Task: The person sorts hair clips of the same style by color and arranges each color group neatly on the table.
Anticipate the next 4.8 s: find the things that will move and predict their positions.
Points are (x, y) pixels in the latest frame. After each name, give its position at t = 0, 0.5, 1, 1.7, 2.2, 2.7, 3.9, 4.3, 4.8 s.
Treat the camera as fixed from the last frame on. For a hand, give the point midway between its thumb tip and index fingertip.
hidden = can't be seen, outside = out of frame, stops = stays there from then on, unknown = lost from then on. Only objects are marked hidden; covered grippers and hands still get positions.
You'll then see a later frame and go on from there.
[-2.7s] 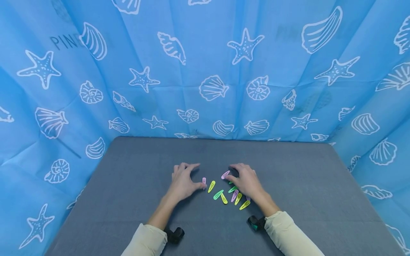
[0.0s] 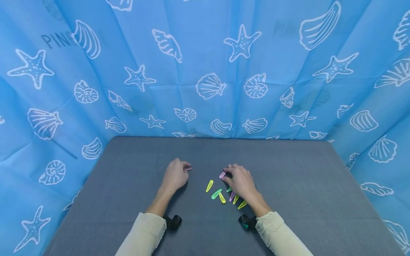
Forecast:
pink hair clip: (190, 169) (188, 159) (188, 152) stops
pink hair clip: (222, 175) (222, 175) (223, 175) (221, 177) (220, 170) (218, 163) (197, 152) stops
left hand: (192, 169) (193, 155) stops
right hand: (227, 175) (227, 174) (227, 174) (228, 178) (226, 172) (220, 159) (200, 148) (200, 145) (206, 147)

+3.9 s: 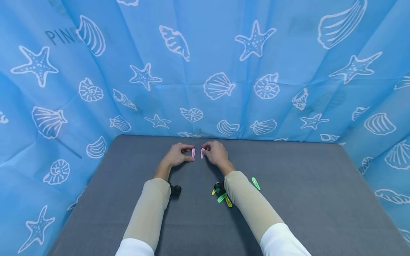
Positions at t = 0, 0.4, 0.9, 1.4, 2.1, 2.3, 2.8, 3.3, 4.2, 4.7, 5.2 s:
pink hair clip: (240, 201) (240, 201) (240, 201) (240, 201) (240, 201) (240, 201) (240, 199) (235, 191) (219, 165) (215, 156) (212, 154)
right hand: (206, 149) (206, 146) (213, 149) (225, 172) (241, 190) (245, 194) (245, 199) (242, 189) (224, 161) (219, 152) (217, 150)

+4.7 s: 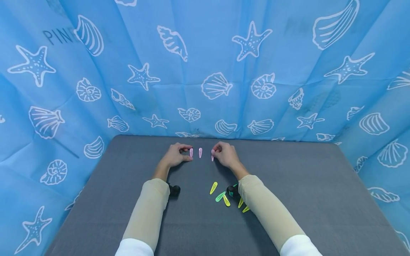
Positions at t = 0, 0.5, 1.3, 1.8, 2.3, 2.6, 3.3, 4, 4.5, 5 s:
pink hair clip: (251, 196) (251, 196) (251, 196) (251, 196) (251, 196) (251, 196) (252, 198) (256, 195) (256, 192) (248, 176)
right hand: (217, 152) (214, 150) (222, 148) (224, 168) (236, 181) (243, 186) (255, 199) (261, 199) (257, 192) (249, 177)

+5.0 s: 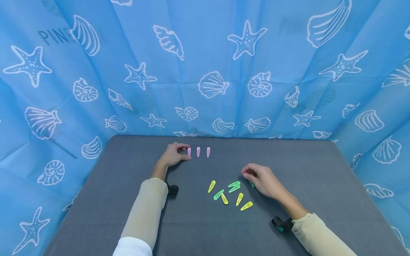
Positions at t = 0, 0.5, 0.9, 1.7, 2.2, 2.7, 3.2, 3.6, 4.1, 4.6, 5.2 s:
pink hair clip: (245, 174) (229, 164) (220, 157) (218, 152) stops
green hair clip: (218, 194) (218, 194) (218, 194) (218, 194) (218, 194) (218, 194) (218, 194) (218, 194) (218, 194) (220, 193) (222, 183)
left hand: (194, 152) (194, 152) (194, 152) (194, 152) (194, 151) (193, 148) (200, 154) (212, 170) (222, 188) (222, 195) (222, 186)
right hand: (247, 175) (233, 159) (224, 153) (222, 148) (223, 146) (229, 148) (237, 161) (248, 172) (254, 177) stops

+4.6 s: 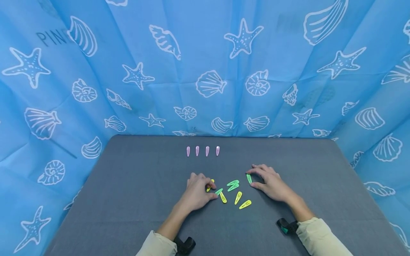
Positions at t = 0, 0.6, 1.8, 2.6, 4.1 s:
green hair clip: (218, 192) (220, 182) (193, 169) (187, 167) (187, 166)
green hair clip: (249, 178) (249, 178) (249, 179) (249, 179) (228, 170)
left hand: (221, 193) (220, 185) (195, 167) (192, 161) (193, 167)
right hand: (252, 179) (252, 179) (252, 179) (253, 179) (231, 167)

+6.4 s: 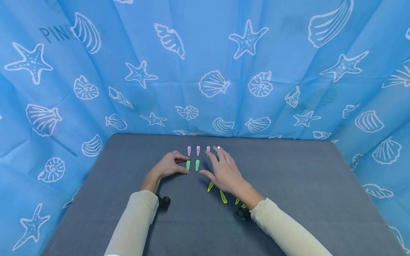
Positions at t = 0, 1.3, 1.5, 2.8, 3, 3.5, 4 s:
green hair clip: (234, 188) (234, 188) (234, 187) (234, 176) (235, 174) (221, 168) (206, 166)
right hand: (207, 162) (236, 182) (239, 186) (238, 177) (236, 171) (224, 165) (211, 162)

